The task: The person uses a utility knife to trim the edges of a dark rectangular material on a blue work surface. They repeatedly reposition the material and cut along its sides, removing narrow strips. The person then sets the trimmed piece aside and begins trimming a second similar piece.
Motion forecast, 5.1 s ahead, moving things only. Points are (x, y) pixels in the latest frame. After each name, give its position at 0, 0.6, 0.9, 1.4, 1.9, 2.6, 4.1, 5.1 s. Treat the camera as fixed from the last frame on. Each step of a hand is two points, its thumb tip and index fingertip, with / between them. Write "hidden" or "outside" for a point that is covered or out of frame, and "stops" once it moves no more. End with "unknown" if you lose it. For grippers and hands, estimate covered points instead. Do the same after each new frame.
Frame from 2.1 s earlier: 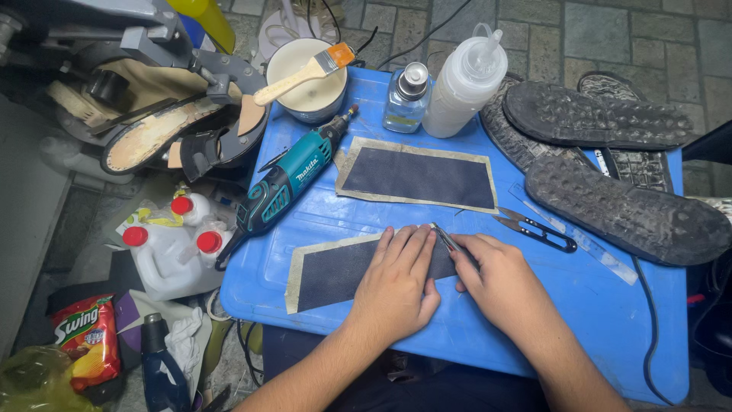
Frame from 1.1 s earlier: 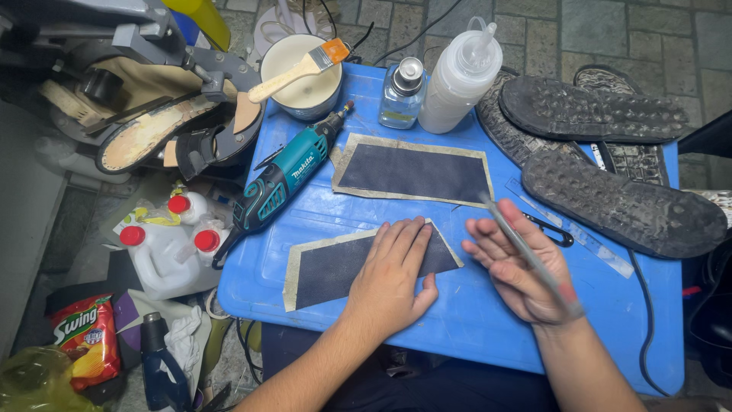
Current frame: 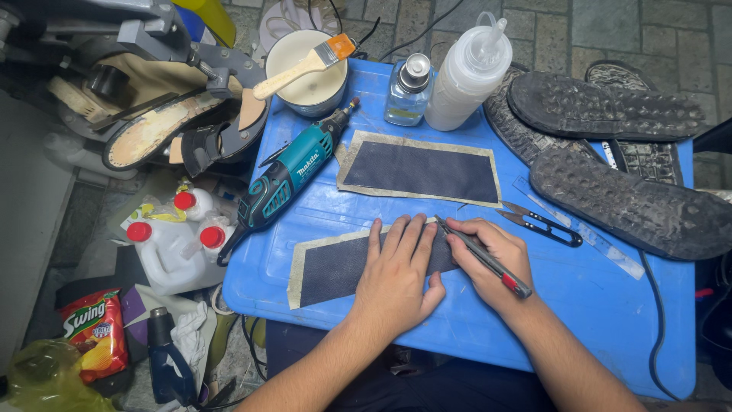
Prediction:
silver and red utility knife: (487, 260) (480, 265) (483, 268) (528, 258) (524, 260) (530, 256) (496, 284) (502, 302)
dark rectangular leather piece: (371, 261) (370, 262) (371, 261) (385, 259) (405, 252) (403, 287) (396, 289) (395, 290)
left hand: (435, 277)/(428, 223) (433, 278)/(427, 221) (436, 277)/(429, 221) (444, 273)/(418, 209) (366, 250)/(319, 237) (461, 283)/(461, 232) (454, 277)/(450, 227) (457, 275)/(450, 228)
right hand: (450, 241)/(448, 222) (446, 243)/(448, 230) (453, 248)/(454, 235) (496, 231)/(485, 217) (489, 245)/(491, 226) (502, 232)/(500, 217) (469, 257)/(474, 249) (473, 275)/(478, 264)

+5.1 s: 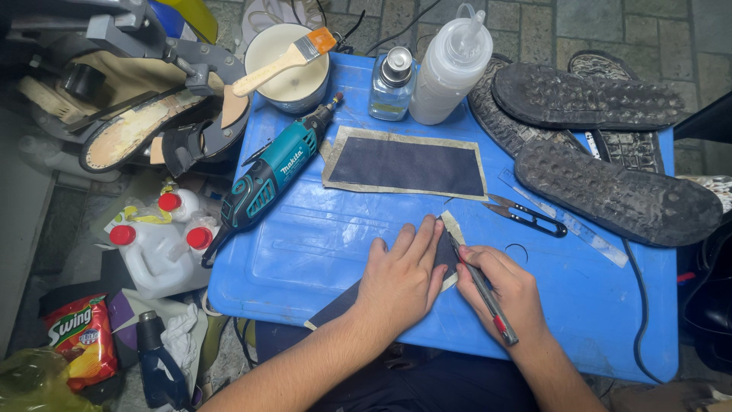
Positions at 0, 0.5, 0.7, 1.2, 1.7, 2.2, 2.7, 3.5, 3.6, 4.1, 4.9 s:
silver and red utility knife: (487, 295) (489, 295) (490, 299) (494, 317) (501, 334) (523, 340) (510, 281) (516, 274) (517, 270) (548, 270) (495, 279)
dark rectangular leather piece: (381, 286) (383, 285) (382, 285) (384, 285) (386, 286) (389, 286) (393, 293) (410, 286) (409, 285) (392, 254) (361, 251)
purple and beige offcut strip: hidden hidden hidden hidden (462, 243) (462, 243) (462, 243) (491, 230) (495, 228) (513, 220) (448, 231)
left hand: (443, 269)/(435, 222) (447, 275)/(440, 243) (447, 275)/(440, 242) (447, 275)/(447, 242) (449, 278)/(448, 243) (451, 278)/(449, 241) (457, 292)/(435, 216) (458, 271)/(450, 222) (458, 270)/(450, 223) (397, 215)/(364, 163) (404, 267)/(398, 238)
right hand: (458, 269)/(463, 258) (460, 268)/(466, 257) (461, 272)/(467, 262) (464, 286)/(471, 276) (474, 305)/(479, 296) (493, 308)/(499, 296) (481, 264)/(485, 248) (485, 268)/(493, 251) (486, 265)/(497, 248) (506, 246)/(534, 237) (469, 258)/(473, 238)

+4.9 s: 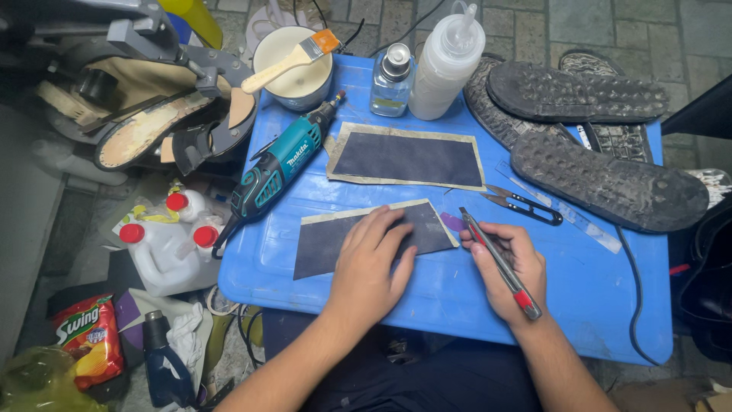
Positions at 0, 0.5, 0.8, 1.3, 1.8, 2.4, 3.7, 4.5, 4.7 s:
silver and red utility knife: (501, 265) (474, 248) (471, 246) (469, 247) (473, 247) (469, 246) (479, 257) (467, 262) (469, 269)
left hand: (412, 253)/(407, 224) (421, 246)/(425, 206) (421, 244)/(425, 203) (421, 244)/(424, 203) (421, 245)/(424, 203) (420, 246)/(423, 203) (419, 244)/(424, 203) (431, 248)/(425, 210) (431, 248)/(425, 210)
right hand: (475, 245)/(479, 226) (450, 233)/(454, 218) (448, 231)/(451, 216) (446, 231)/(449, 219) (449, 230)/(453, 218) (445, 230)/(448, 217) (453, 239)/(456, 229) (445, 244)/(448, 234) (446, 250)/(450, 240)

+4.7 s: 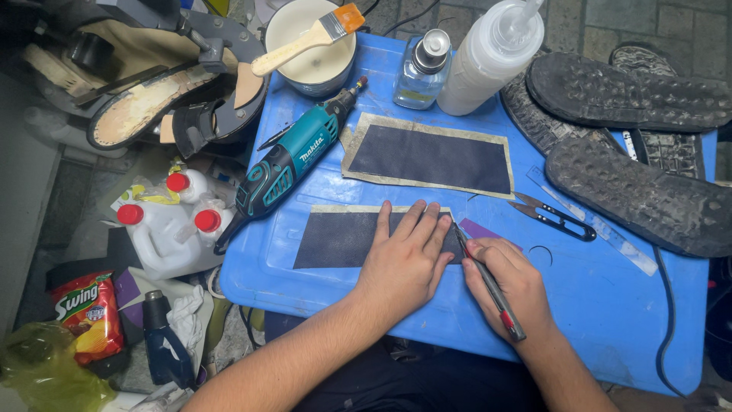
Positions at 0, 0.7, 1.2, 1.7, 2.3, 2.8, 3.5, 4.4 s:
silver and red utility knife: (489, 286) (496, 311) (500, 333) (535, 331) (514, 288) (511, 288) (507, 287) (538, 285)
dark rectangular leather piece: (375, 237) (377, 237) (377, 237) (382, 240) (384, 259) (386, 259) (386, 259) (406, 273)
short thin beige offcut sliver: hidden hidden (464, 240) (464, 240) (470, 289) (469, 265) (470, 267) hidden
left hand: (448, 258)/(444, 216) (449, 257)/(445, 217) (450, 258)/(445, 218) (452, 265)/(439, 202) (464, 300)/(454, 248) (465, 300)/(456, 258) (465, 301)/(458, 259) (450, 298)/(436, 252)
right hand: (465, 263)/(470, 252) (472, 289)/(476, 275) (474, 308)/(479, 292) (508, 302)/(507, 282) (472, 283)/(484, 275) (472, 268)/(488, 271) (472, 269)/(484, 268) (503, 258)/(520, 256)

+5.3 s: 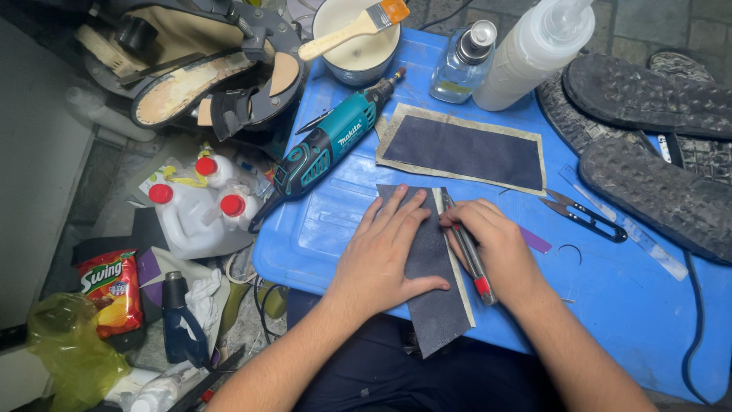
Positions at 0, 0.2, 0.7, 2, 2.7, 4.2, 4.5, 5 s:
silver and red utility knife: (469, 250) (458, 250) (474, 247) (505, 240) (496, 245) (515, 243) (511, 244) (503, 257)
dark rectangular leather piece: (424, 263) (425, 263) (425, 262) (453, 267) (452, 269) (453, 253) stops
left hand: (449, 290)/(423, 212) (449, 289)/(424, 215) (450, 291)/(434, 227) (476, 284)/(451, 204) (472, 284)/(450, 205) (472, 271)/(460, 207) stops
right hand: (446, 235)/(447, 219) (444, 236)/(444, 222) (454, 236)/(462, 226) (476, 222)/(481, 201) (468, 225)/(472, 211) (486, 220)/(488, 205) (482, 224)/(485, 209) (478, 232)/(482, 225)

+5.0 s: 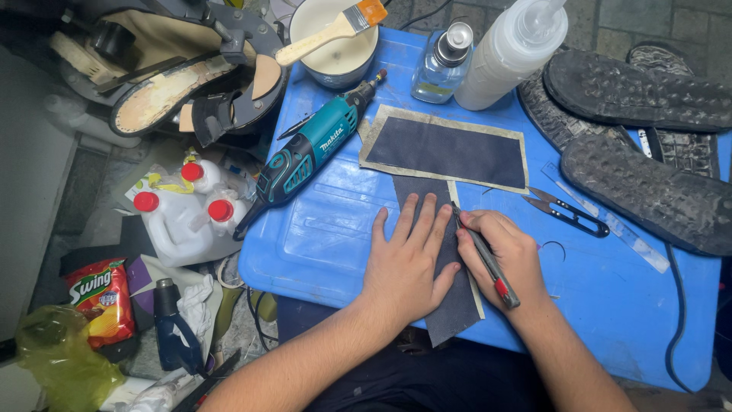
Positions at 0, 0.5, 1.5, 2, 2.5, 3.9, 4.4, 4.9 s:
silver and red utility knife: (486, 256) (490, 251) (479, 264) (490, 307) (508, 330) (483, 297) (482, 291) (486, 309)
dark rectangular leather piece: (437, 254) (438, 253) (437, 254) (436, 254) (439, 258) (410, 246) stops
left hand: (454, 269)/(443, 207) (455, 270)/(442, 205) (450, 269)/(442, 205) (454, 267)/(440, 205) (455, 266)/(440, 204) (446, 277)/(432, 245) stops
right hand: (461, 232)/(465, 225) (463, 228)/(468, 213) (456, 238)/(461, 225) (463, 278)/(468, 267) (477, 301)/(482, 283) (453, 275)/(458, 265) (451, 270)/(456, 258) (454, 285)/(457, 274)

